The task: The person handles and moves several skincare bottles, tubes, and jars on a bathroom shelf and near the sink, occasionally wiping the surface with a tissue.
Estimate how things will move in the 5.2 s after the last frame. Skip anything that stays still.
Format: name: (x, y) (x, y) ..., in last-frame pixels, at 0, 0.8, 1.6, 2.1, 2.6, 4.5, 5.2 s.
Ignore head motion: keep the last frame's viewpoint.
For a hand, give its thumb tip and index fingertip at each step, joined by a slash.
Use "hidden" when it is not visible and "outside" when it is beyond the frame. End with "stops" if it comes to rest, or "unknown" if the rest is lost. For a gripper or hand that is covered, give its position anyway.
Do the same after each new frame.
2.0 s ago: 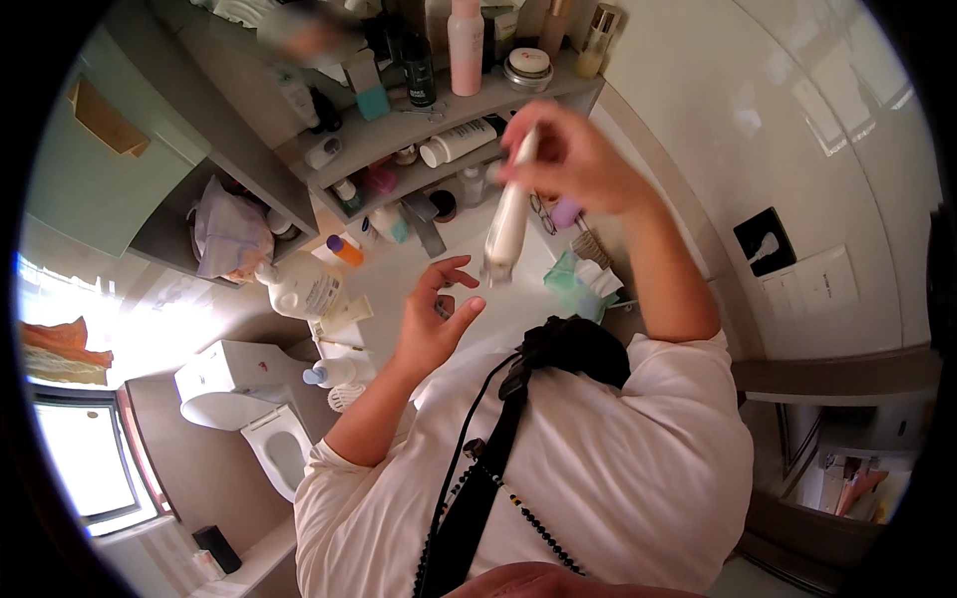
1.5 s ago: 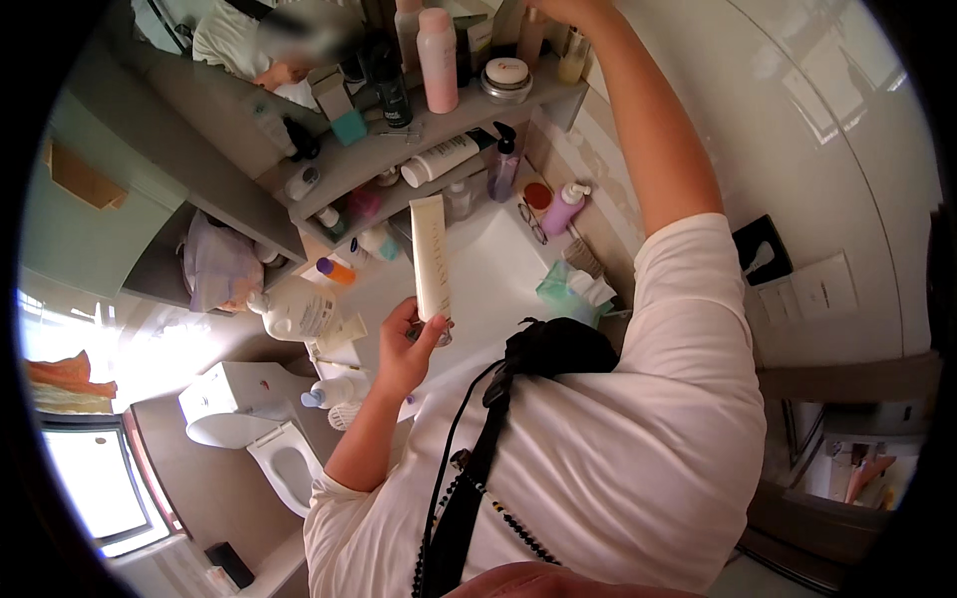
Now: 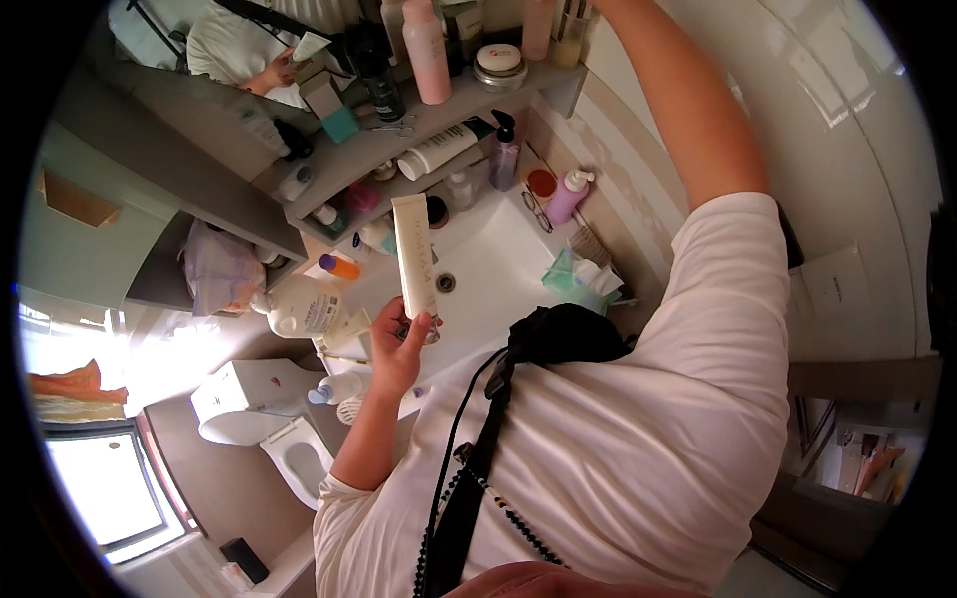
dark green NVH tube: hidden hidden hidden hidden hidden (508, 2) (498, 20)
peach bottle with rose-gold cap: (537, 28) hidden (539, 17) (454, 59) stops
right hand: outside (519, 5)/outside outside (453, 46)/(451, 22) (511, 44)/(522, 44) (518, 15)/(524, 14) outside

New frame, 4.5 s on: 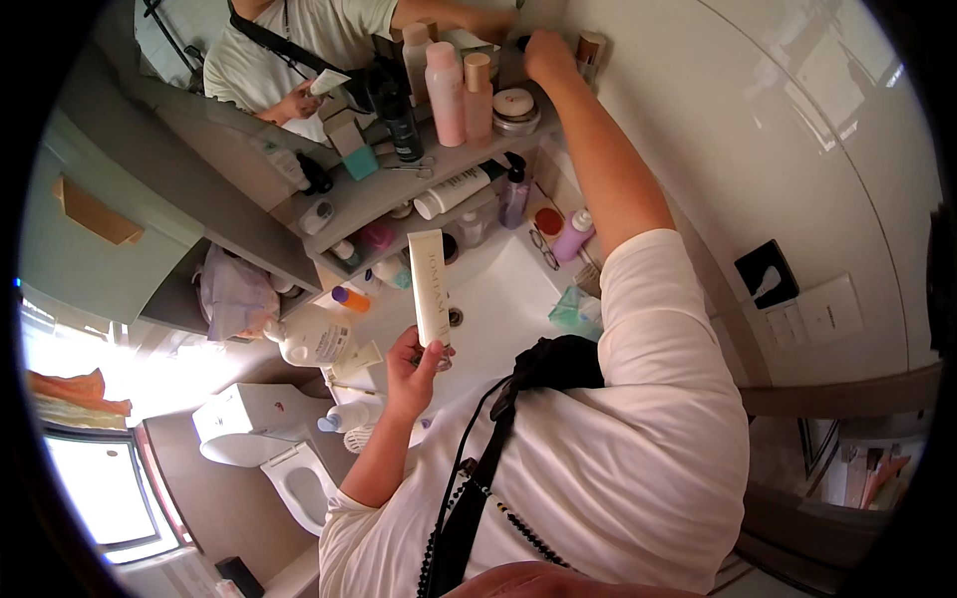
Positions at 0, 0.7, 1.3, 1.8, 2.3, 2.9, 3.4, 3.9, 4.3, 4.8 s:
cream JOMTAM tube: (431, 290) (439, 292) (436, 306) (441, 306) (445, 305) (437, 310) (434, 327) (520, 378) (576, 422) (626, 458)
dark green NVH tube: (525, 43) (526, 73) (594, 147) (734, 249) (729, 280) (698, 291) (639, 327) (671, 409) (656, 449) (712, 507)
left hand: (438, 341)/(442, 335) (444, 344)/(449, 338) (443, 359)/(450, 348) (446, 356)/(452, 349) (448, 356)/(454, 350) (439, 361)/(446, 354) (434, 378)/(443, 371) (498, 423)/(502, 414) (552, 457)/(552, 448) (601, 492)/(598, 477)
right hand: (534, 57)/(539, 56) (555, 18)/(558, 25) (681, 110)/(610, 74) (759, 213)/(753, 211) (720, 248)/(737, 191) (697, 272)/(675, 109) (673, 334)/(618, 243) (673, 409)/(679, 391) (663, 444)/(669, 436) (731, 498)/(728, 486)

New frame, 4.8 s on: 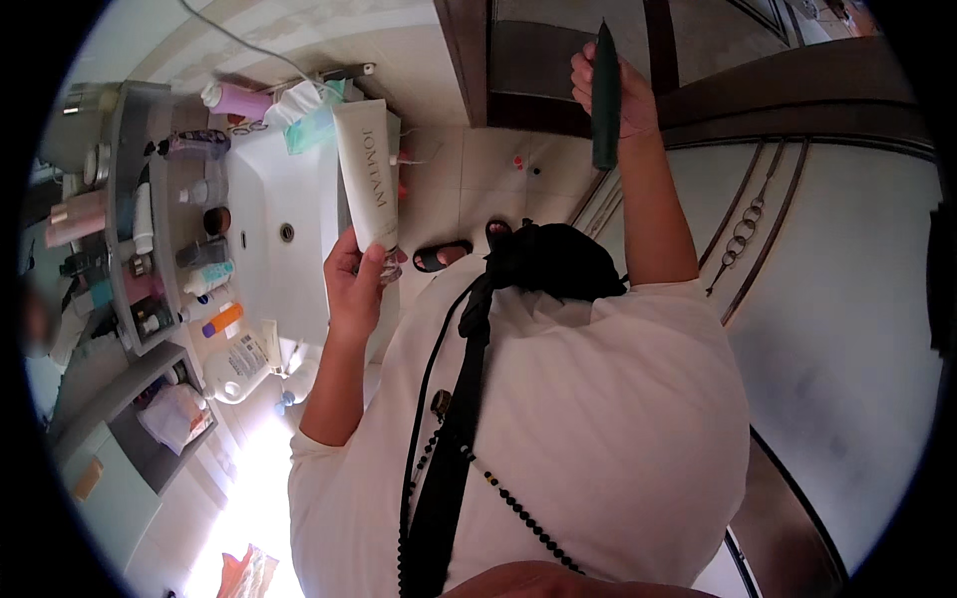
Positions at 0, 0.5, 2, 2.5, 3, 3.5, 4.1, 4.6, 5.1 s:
cream JOMTAM tube: (369, 178) (426, 175) (431, 197) (441, 169) (312, 223) (205, 339) (181, 325) (180, 310) (138, 239)
dark green NVH tube: (606, 99) (595, 156) (547, 188) (546, 175) hidden hidden hidden hidden hidden
left hand: (376, 242)/(386, 223) (429, 225)/(432, 222) (434, 222)/(434, 223) (437, 207)/(448, 207) (324, 293)/(356, 262) (239, 386)/(250, 351) (208, 371)/(221, 343) (205, 359)/(219, 320) (160, 284)/(176, 243)
right hand: (623, 65)/(593, 55) (592, 151)/(606, 145) (544, 194)/(559, 194) (562, 168)/(563, 170) (388, 141)/(387, 149) (375, 321)/(374, 315) (389, 355)/(405, 336) (363, 297)/(393, 270) (299, 252)/(310, 222)

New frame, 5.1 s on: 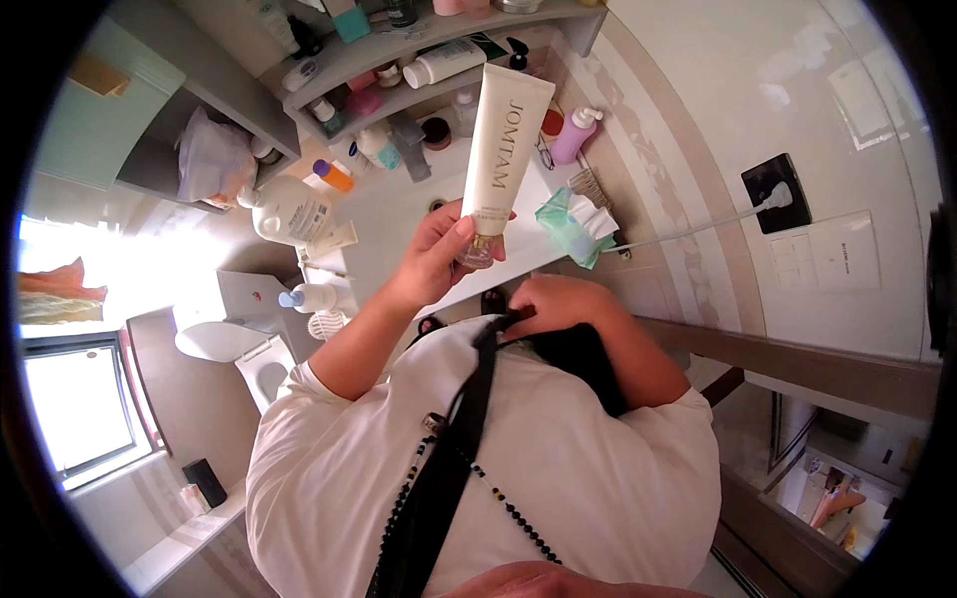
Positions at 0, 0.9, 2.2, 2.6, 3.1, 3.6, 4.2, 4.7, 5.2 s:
cream JOMTAM tube: (502, 154) (536, 169) outside outside outside outside outside stops
left hand: (467, 218)/(505, 215) (491, 214)/(540, 229) (393, 203)/(411, 191) (392, 202)/(411, 192) (388, 199)/(405, 190) (394, 196)/(411, 187) (403, 189)/(421, 179) unknown
right hand: (510, 332)/(528, 319) (566, 127)/(540, 143) outside outside outside outside outside outside outside

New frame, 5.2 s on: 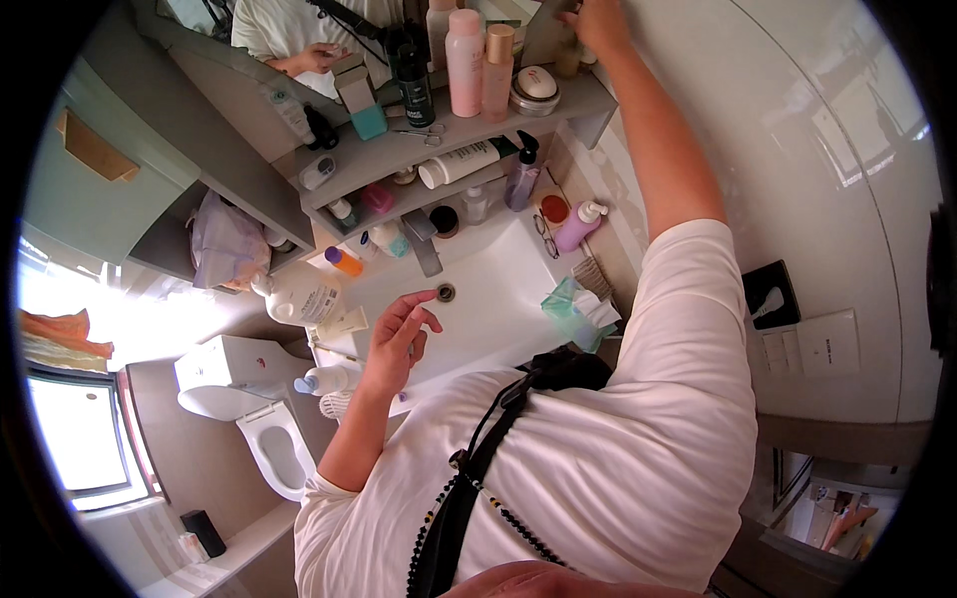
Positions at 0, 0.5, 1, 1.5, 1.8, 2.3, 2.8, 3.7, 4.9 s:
peach bottle with rose-gold cap: (498, 72) (498, 72) (497, 71) (597, 51) (600, 54) (601, 61) (598, 71) (619, 33) (619, 33)
tall pink bottle: (465, 64) (465, 64) (465, 64) (465, 64) (465, 64) (465, 64) (465, 64) (482, 38) (578, 49)
right hand: (560, 16)/(582, 1) (569, 9)/outside (480, 64)/(504, 51) (586, 15)/(607, 23) (587, 36)/(615, 41) (599, 37)/(624, 18) (599, 34)/(620, 16) (484, 18)/outside (572, 32)/(593, 1)

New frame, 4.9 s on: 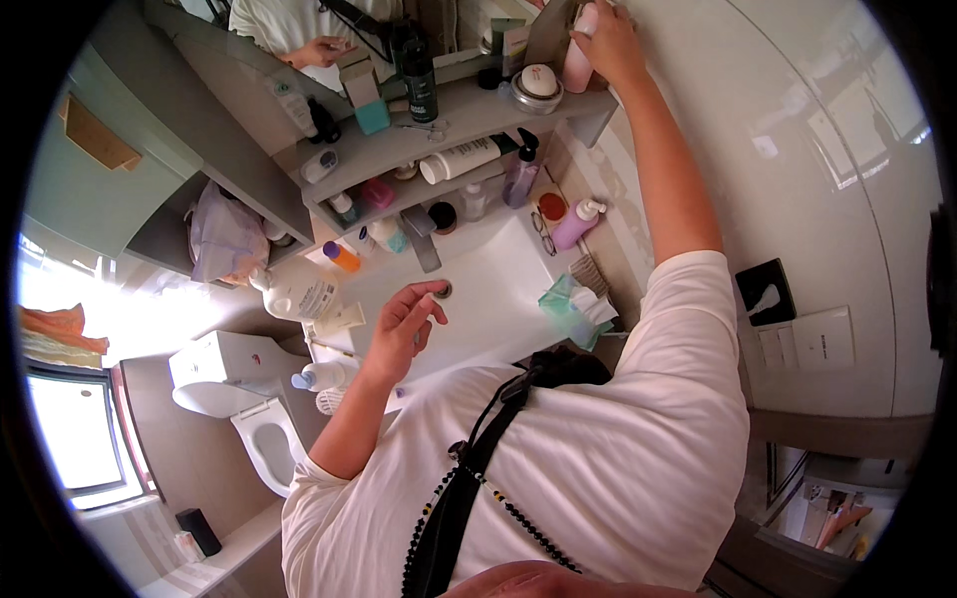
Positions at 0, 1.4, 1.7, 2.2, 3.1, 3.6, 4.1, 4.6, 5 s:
black pump bottle: (420, 87) (617, 81) (608, 79) (609, 77) (593, 102) hidden hidden hidden hidden
small pale blue item: hidden hidden hidden hidden (436, 319) (602, 357) (618, 471) (607, 434) (637, 462)
right hand: (576, 33)/(598, 2) (606, 72)/(629, 74) (600, 68)/(628, 64) (596, 79)/(626, 74) (447, 335)/(435, 310) (596, 363)/(604, 362) (616, 469)/(611, 478) (613, 428)/(609, 435) (646, 459)/(639, 463)

